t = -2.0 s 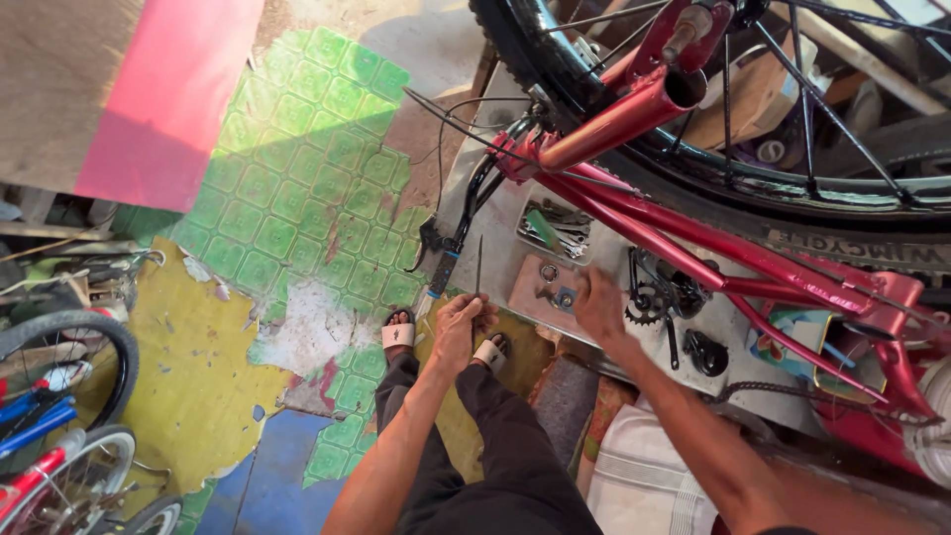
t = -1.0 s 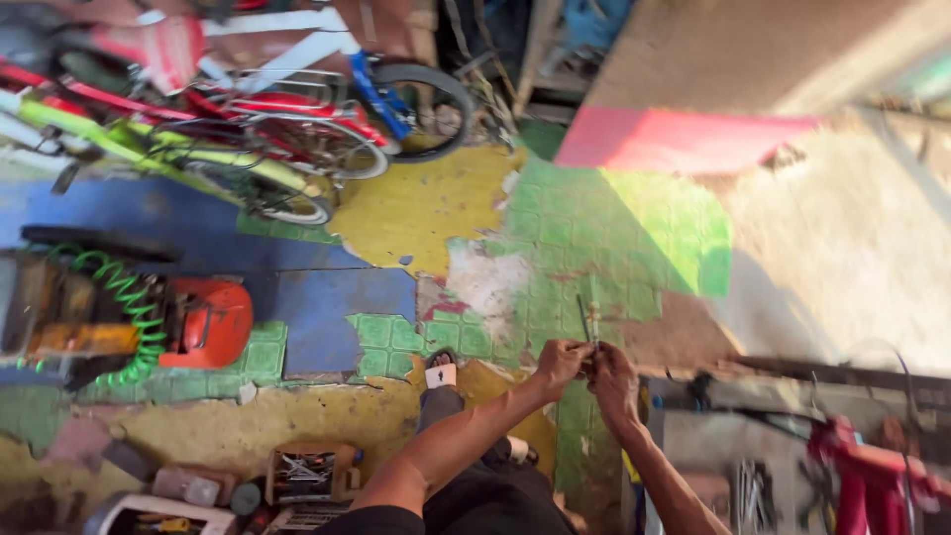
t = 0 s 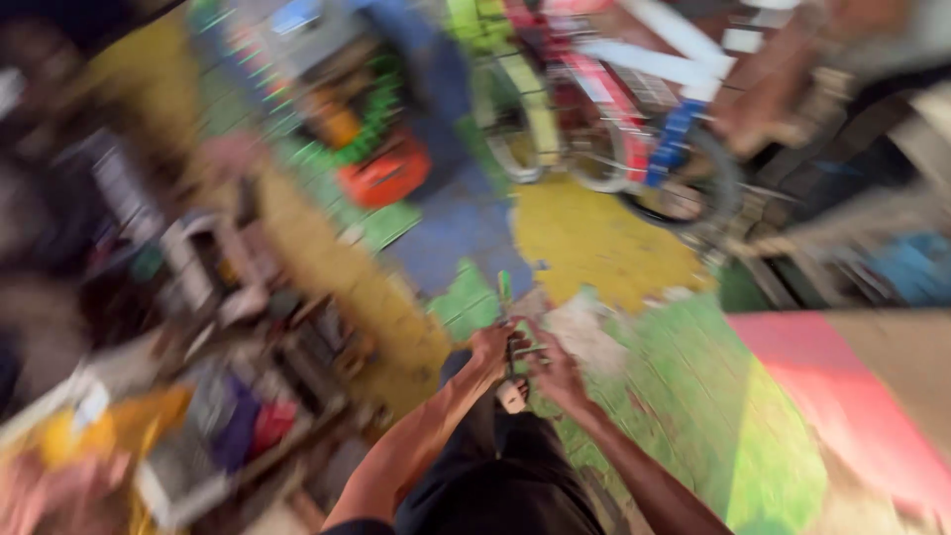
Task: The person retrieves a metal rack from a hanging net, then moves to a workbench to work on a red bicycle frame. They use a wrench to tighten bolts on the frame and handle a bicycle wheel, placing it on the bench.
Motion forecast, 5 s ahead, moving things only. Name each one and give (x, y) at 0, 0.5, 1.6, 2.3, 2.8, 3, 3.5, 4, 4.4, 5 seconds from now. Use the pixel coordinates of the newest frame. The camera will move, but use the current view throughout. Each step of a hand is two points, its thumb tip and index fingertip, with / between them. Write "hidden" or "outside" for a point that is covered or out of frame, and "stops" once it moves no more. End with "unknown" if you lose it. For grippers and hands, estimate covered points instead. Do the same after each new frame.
green-handled screwdriver: (505, 294) (386, 304) (332, 322) hidden hidden hidden hidden hidden hidden hidden
thin dark metal tool: (505, 315) (388, 319) (327, 330) hidden hidden hidden hidden hidden hidden hidden
left hand: (515, 315)/(523, 318) (404, 314)/(405, 309) (337, 326)/(342, 327) (368, 317)/(349, 327) (447, 206)/(429, 192) (514, 193)/(502, 169) (657, 305)/(658, 272) (716, 459)/(734, 431) outside outside
right hand: (525, 353)/(531, 318) (531, 341)/(534, 327) (399, 303)/(398, 297) (461, 291)/(458, 284) (492, 216)/(498, 211) (550, 214)/(558, 208) (671, 313)/(679, 311) (721, 471)/(724, 471) outside outside

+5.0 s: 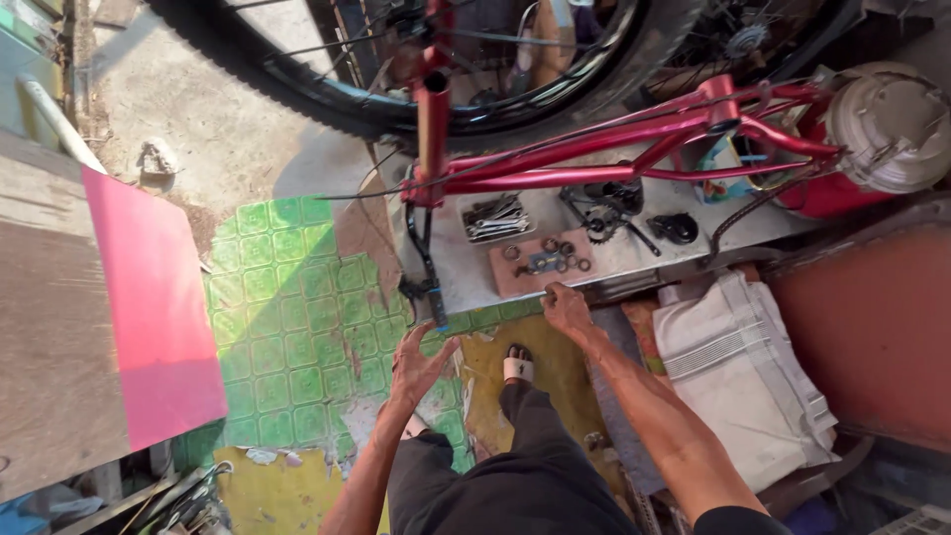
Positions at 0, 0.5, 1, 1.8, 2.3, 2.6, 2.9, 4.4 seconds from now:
black brake cable: (602, 131) (602, 131) (602, 131) (602, 131) (602, 131) (602, 131) (602, 131) (679, 108)
left hand: (457, 343)/(432, 322) (480, 310)/(470, 297) (491, 268)/(478, 272) (542, 237)/(503, 208) (555, 226)/(525, 188) (561, 212)/(535, 172) (583, 181)/(564, 145) (729, 91)/(741, 83)
right hand: (536, 290)/(540, 279) (560, 258)/(569, 263) (517, 242)/(515, 237) (569, 230)/(563, 224) (600, 217)/(598, 210) (610, 220)/(608, 212) (664, 193)/(663, 184) (779, 92)/(779, 71)

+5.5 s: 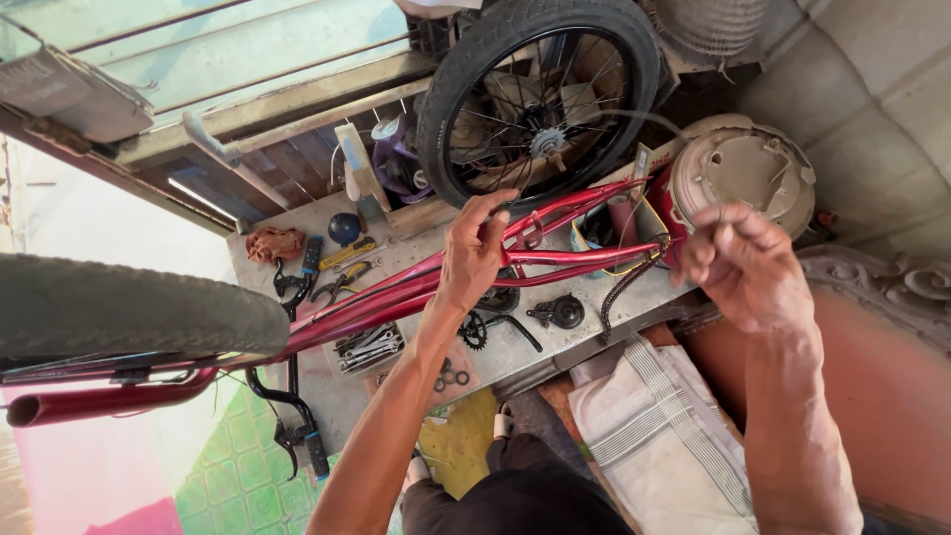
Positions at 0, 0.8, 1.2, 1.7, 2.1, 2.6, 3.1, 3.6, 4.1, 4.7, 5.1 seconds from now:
black brake cable: (617, 114) (584, 129) (573, 190) (565, 220) (549, 199) (530, 219) (537, 217) (542, 218) (544, 209) (569, 185) (562, 192)
left hand: (505, 212)/(514, 192) (568, 238)/(569, 207) (518, 205)/(528, 208) (533, 233)/(536, 245) (512, 241)/(525, 249) (506, 253)/(513, 265) (504, 248)/(510, 257) (507, 249)/(513, 260) (504, 233)/(513, 245) (511, 223)/(525, 229) (533, 229)/(527, 226)
right hand: (730, 233)/(704, 224) (627, 89)/(605, 83) (604, 171)/(591, 168) (583, 251)/(570, 242) (544, 244)/(532, 230) (522, 263)/(510, 244) (521, 260)/(512, 244) (523, 262)/(516, 245) (544, 238)/(538, 221) (557, 222)/(554, 212) (647, 219)/(643, 218)

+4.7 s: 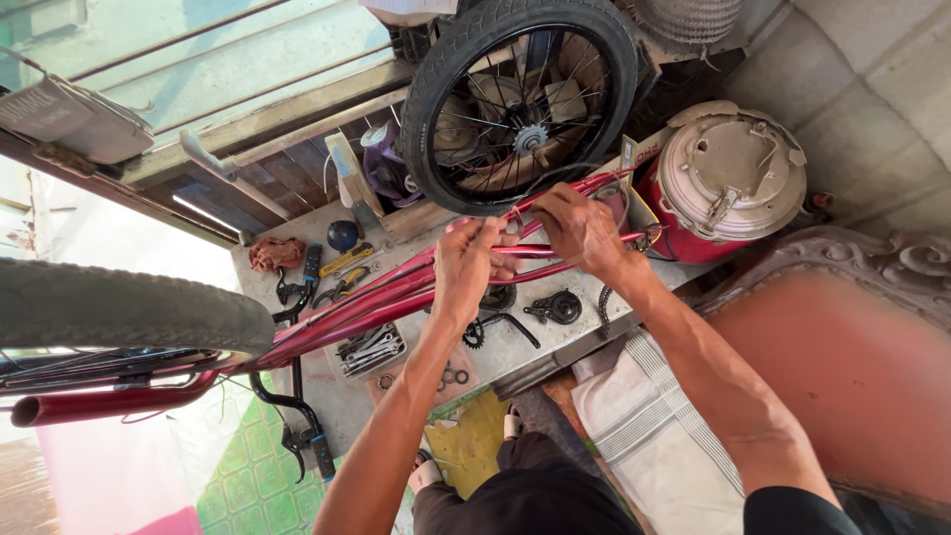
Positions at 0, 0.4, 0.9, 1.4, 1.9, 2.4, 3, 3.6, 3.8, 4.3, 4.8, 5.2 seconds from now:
black brake cable: (547, 178) (543, 187) (518, 218) (516, 217) (510, 203) (515, 217) (467, 228) (466, 228) (472, 227) (467, 231) (460, 236) (460, 237)
left hand: (491, 219)/(507, 224) (511, 223)/(507, 221) (496, 223)/(501, 205) (492, 218)/(501, 203) (481, 211)/(494, 197) (492, 229)/(502, 214) (427, 247)/(433, 228) (436, 255)/(434, 243) (443, 260)/(441, 244) (425, 255)/(429, 245) (374, 290)/(370, 288) (377, 290)/(371, 291)
right hand: (540, 216)/(536, 206) (634, 209)/(630, 209) (799, 195)/(790, 177) (847, 185)/(853, 178) (880, 188)/(890, 175) (832, 183)/(838, 169) (529, 206)/(516, 196) (529, 209)/(505, 205) (534, 213)/(508, 207) (535, 212)/(506, 206) (532, 210)/(503, 203) (512, 218)/(504, 203)

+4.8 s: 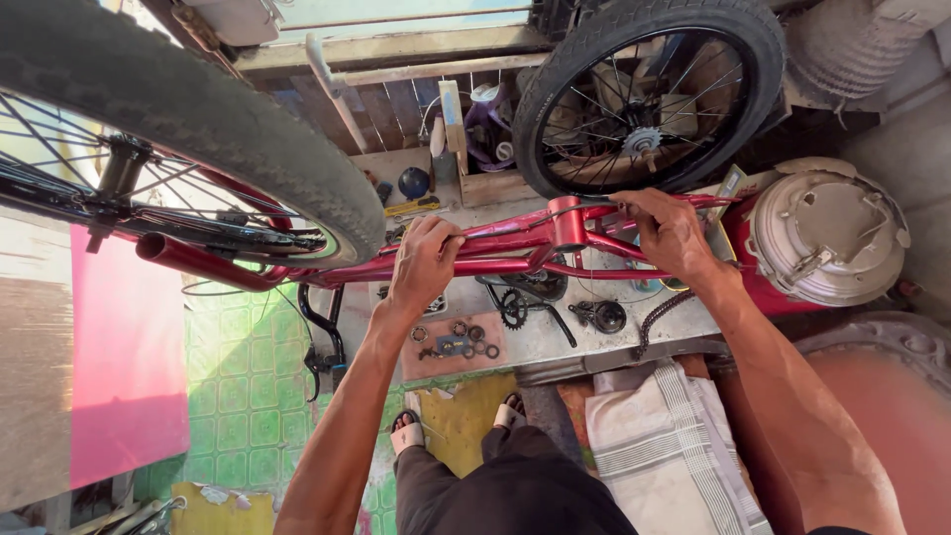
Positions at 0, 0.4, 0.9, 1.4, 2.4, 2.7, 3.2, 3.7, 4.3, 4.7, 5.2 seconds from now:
left hand: (461, 239)/(457, 236) (463, 240)/(457, 239) (464, 241)/(459, 241) (466, 240)/(460, 240) (467, 241)/(462, 241) (467, 240)/(462, 241) (471, 239)/(466, 238) (471, 239)/(469, 237) (474, 237)/(471, 237) (478, 239)/(475, 237) (482, 239)/(482, 229)
right hand: (640, 209)/(615, 193) (618, 211)/(614, 194) (616, 206)/(611, 200) (609, 208)/(611, 205) (606, 209)/(606, 204) (614, 206)/(606, 201) (614, 209)/(608, 199) (617, 208)/(604, 199) (607, 219)/(607, 196) (616, 210)/(606, 198) (633, 207)/(630, 182)

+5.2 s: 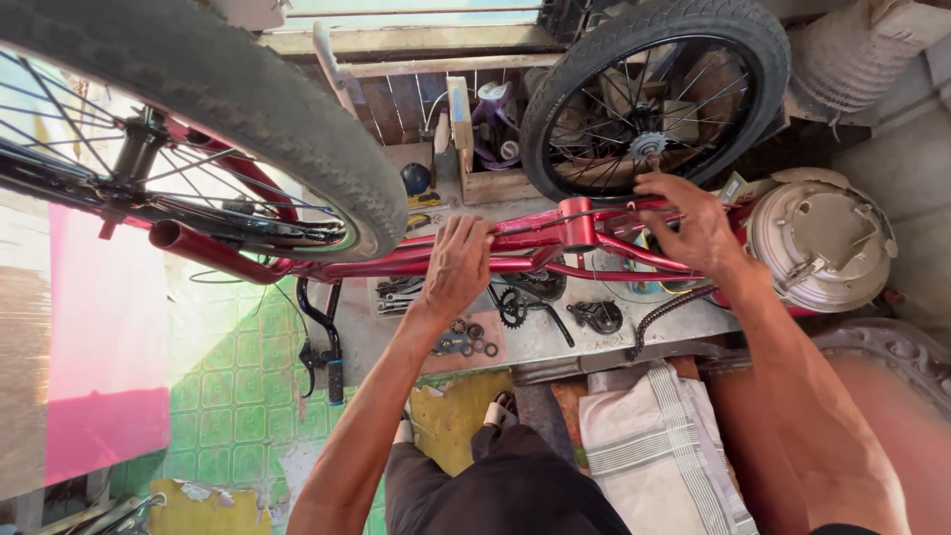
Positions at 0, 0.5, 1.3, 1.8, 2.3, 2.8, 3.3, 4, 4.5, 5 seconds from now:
left hand: (491, 238)/(491, 229) (528, 250)/(523, 221) (528, 253)/(521, 219) stops
right hand: (642, 212)/(640, 187) (726, 212)/(723, 205) (719, 200)/(721, 193) (730, 196)/(735, 190) (722, 212)/(725, 194) (667, 205)/(665, 193) (671, 205)/(670, 195) (717, 214)/(715, 214) (736, 238)/(733, 236) (709, 268)/(702, 263)

